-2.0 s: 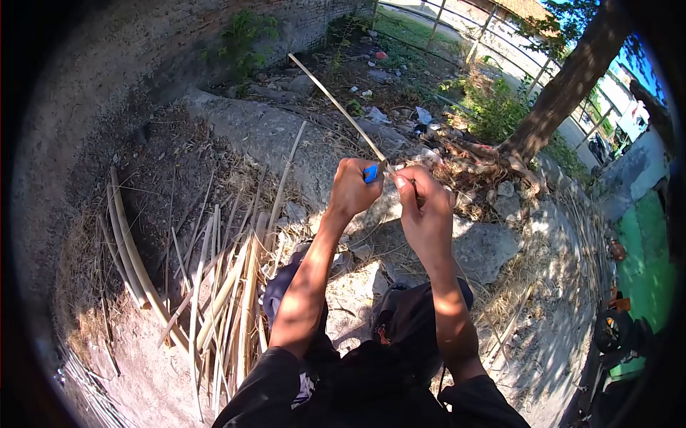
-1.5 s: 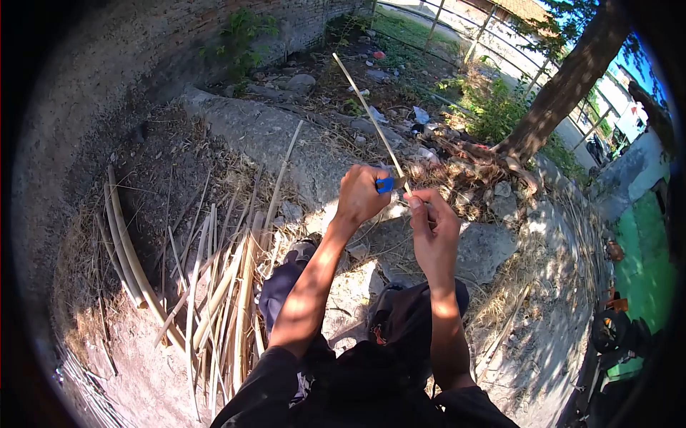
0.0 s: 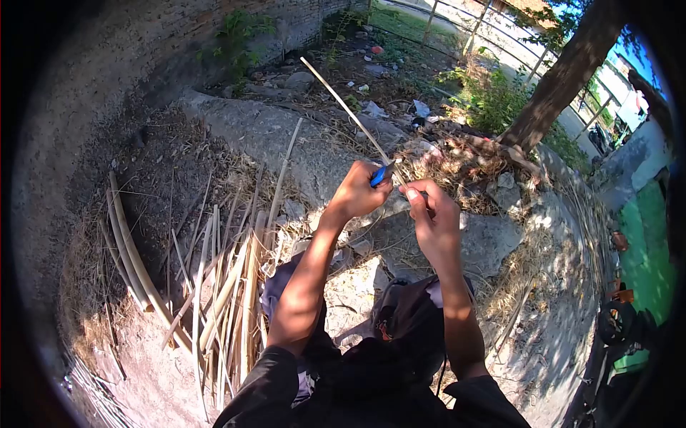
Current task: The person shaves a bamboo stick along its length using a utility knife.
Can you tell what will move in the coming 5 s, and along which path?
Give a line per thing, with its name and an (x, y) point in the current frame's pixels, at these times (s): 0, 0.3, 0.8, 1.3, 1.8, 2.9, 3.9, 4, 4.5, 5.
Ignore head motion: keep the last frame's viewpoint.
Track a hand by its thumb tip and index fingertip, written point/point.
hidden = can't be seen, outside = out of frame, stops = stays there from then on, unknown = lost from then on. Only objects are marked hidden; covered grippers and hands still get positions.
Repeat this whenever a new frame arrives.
thin bamboo stick: (401, 180) (398, 176) (404, 183) (413, 187) (423, 253) (432, 202) (382, 154) (376, 152) (375, 142) (378, 145)
blue utility knife: (378, 175) (377, 174) (381, 177) (390, 179) (327, 141) (325, 181) (365, 150) (362, 148) (386, 154) (442, 166)
left hand: (385, 183)/(372, 188) (381, 183)/(368, 186) (377, 184)/(379, 179) (387, 179)/(382, 183) (329, 152)/(320, 150) (325, 196)/(316, 194) (378, 145)/(393, 140) (374, 142)/(383, 135) (384, 159)/(392, 140) (410, 171)/(400, 140)
right hand: (411, 191)/(405, 191) (409, 187)/(405, 186) (412, 189)/(411, 190) (422, 195)/(420, 195) (432, 261)/(429, 258) (439, 208)/(438, 207) (388, 159)/(390, 151) (385, 161)/(388, 149) (387, 165)/(392, 144) (468, 138)/(461, 140)

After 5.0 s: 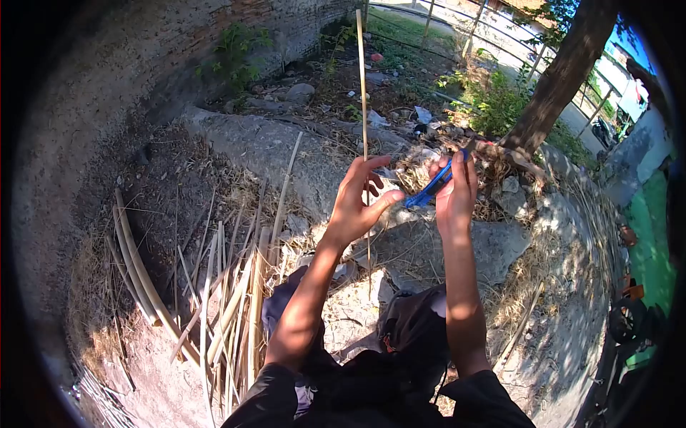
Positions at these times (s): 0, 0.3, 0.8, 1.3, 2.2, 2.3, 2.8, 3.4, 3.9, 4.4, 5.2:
thin bamboo stick: (367, 166) (376, 168) (383, 178) (393, 180) (422, 177) (420, 176) (414, 178) (365, 180) (359, 167) (400, 168) (382, 164)
blue utility knife: (434, 184) (435, 176) (427, 188) (435, 184) (460, 185) (458, 186) (442, 193) (422, 194) (403, 205) (429, 188) (432, 191)
left hand: (400, 192)/(389, 160) (383, 177)/(383, 178) (388, 183)/(391, 172) (391, 192)/(384, 177) (403, 204)/(404, 197) (399, 199)/(399, 193) (371, 168)/(379, 172) (364, 175)/(362, 154) (358, 164)/(352, 143) (391, 200)/(393, 188) (384, 186)/(387, 174)
right hand: (461, 153)/(454, 155) (429, 165)/(437, 166) (407, 175)/(405, 192) (401, 180)/(402, 173) (435, 165)/(434, 162) (428, 169)/(429, 164) (404, 181)/(407, 173) (387, 194)/(391, 185) (370, 220)/(375, 211) (395, 183)/(396, 180) (397, 187)/(397, 178)

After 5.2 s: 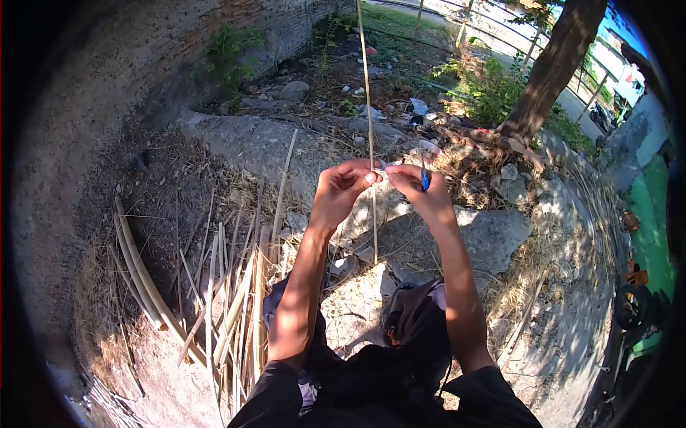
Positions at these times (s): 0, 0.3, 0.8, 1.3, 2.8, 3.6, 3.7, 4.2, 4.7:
thin bamboo stick: (372, 155) (334, 147) (342, 227) (341, 241) (344, 246) (340, 244) (340, 244) (337, 247) (342, 283)
blue utility knife: (424, 180) (414, 185) (418, 184) (398, 200) (364, 227) (356, 227) (357, 229) (356, 231) (422, 161)
left hand: (375, 177)/(378, 165) (363, 166)/(363, 155) (349, 242)/(346, 223) (347, 229)/(362, 241) (346, 248)/(348, 256) (337, 245)/(349, 260) (339, 245)/(349, 259) (342, 254)/(338, 258) (347, 281)/(348, 280)
right hand: (388, 177)/(389, 169) (383, 192)/(386, 181) (392, 190)/(389, 180) (404, 212)/(402, 199) (363, 234)/(367, 224) (356, 231)/(361, 223) (356, 234)/(360, 225) (356, 237)/(360, 227) (411, 159)/(404, 161)

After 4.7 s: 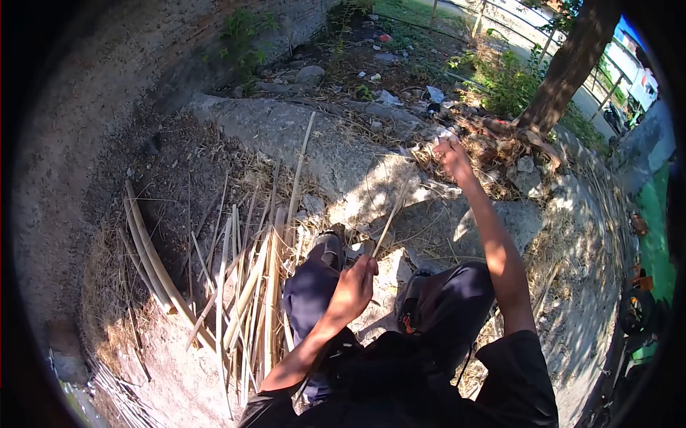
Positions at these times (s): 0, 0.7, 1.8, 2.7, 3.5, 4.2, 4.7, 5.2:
thin bamboo stick: (368, 265) (395, 196) (381, 198) (383, 198) (388, 211) (377, 202) (376, 203) (379, 213)
blue utility knife: (448, 146) (423, 155) (403, 191) (404, 191) (441, 158) (403, 193) (399, 195) (420, 167)
left hand: (374, 263)/(374, 262) (395, 190)/(403, 199) (383, 200)/(379, 201) (385, 199)/(380, 204) (392, 210)/(386, 212) (376, 203)/(374, 208) (377, 204)/(372, 208) (381, 210)/(377, 214)
right hand: (437, 143)/(429, 145) (419, 167)/(423, 147) (406, 204)/(399, 192) (409, 203)/(403, 194) (438, 157)/(437, 152) (407, 200)/(404, 190) (404, 204)/(398, 195) (419, 173)/(416, 164)

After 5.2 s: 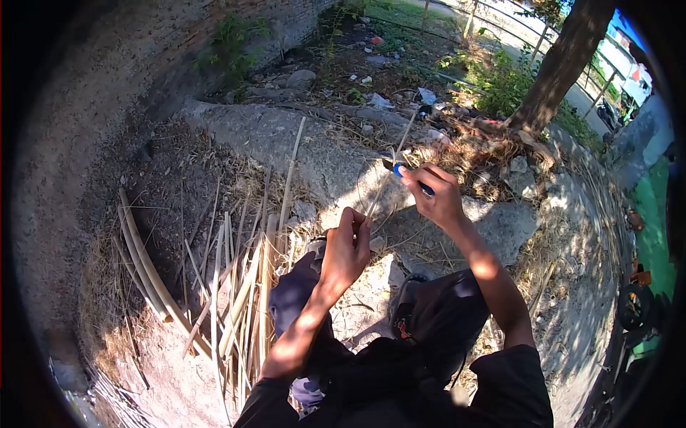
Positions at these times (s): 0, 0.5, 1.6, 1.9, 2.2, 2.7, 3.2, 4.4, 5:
thin bamboo stick: (364, 223) (334, 239) (354, 230) (354, 232) (357, 249) (349, 274) (359, 270) (367, 254) (362, 262)
blue utility knife: (406, 174) (452, 143) (375, 213) (375, 218) (397, 188) (424, 162) (432, 166) (422, 179) (427, 164)
left hand: (367, 220)/(362, 224) (337, 240)/(330, 240) (358, 231)/(352, 237) (358, 232)/(351, 238) (361, 248)/(353, 252) (349, 278)/(343, 279) (362, 273)/(357, 276) (364, 258)/(371, 262) (359, 272)/(369, 280)
right hand: (405, 180)/(402, 171) (447, 129)/(443, 128) (380, 224)/(373, 214) (380, 226)/(374, 219) (402, 192)/(398, 186) (424, 163)/(423, 159) (420, 155)/(415, 157) (398, 183)/(397, 181) (418, 171)/(407, 170)

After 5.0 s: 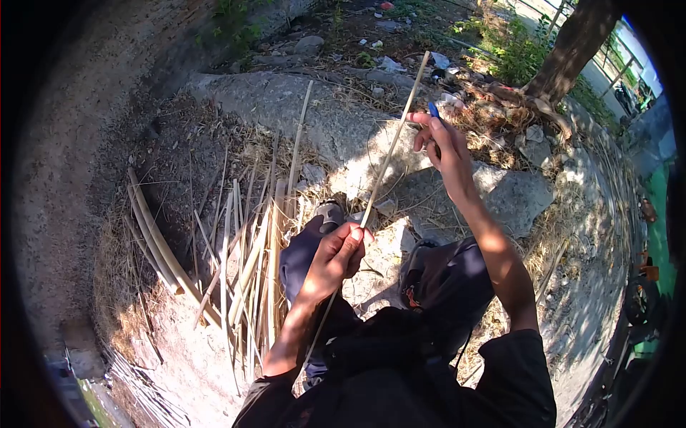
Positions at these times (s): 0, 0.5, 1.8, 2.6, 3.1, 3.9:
thin bamboo stick: (363, 223) (349, 215) (347, 211) (349, 220) (348, 212) (340, 206)
blue utility knife: (434, 118) (375, 195) (375, 189) (417, 142) (376, 198) (370, 185)
left hand: (359, 233)/(371, 243) (349, 218)/(356, 229) (347, 212)/(361, 224) (352, 222)/(357, 230) (348, 212)/(357, 229) (341, 202)/(348, 221)
right hand: (424, 125)/(413, 124) (376, 206)/(376, 187) (375, 198)/(376, 178) (413, 147)/(414, 136) (377, 205)/(372, 191) (372, 190)/(372, 179)

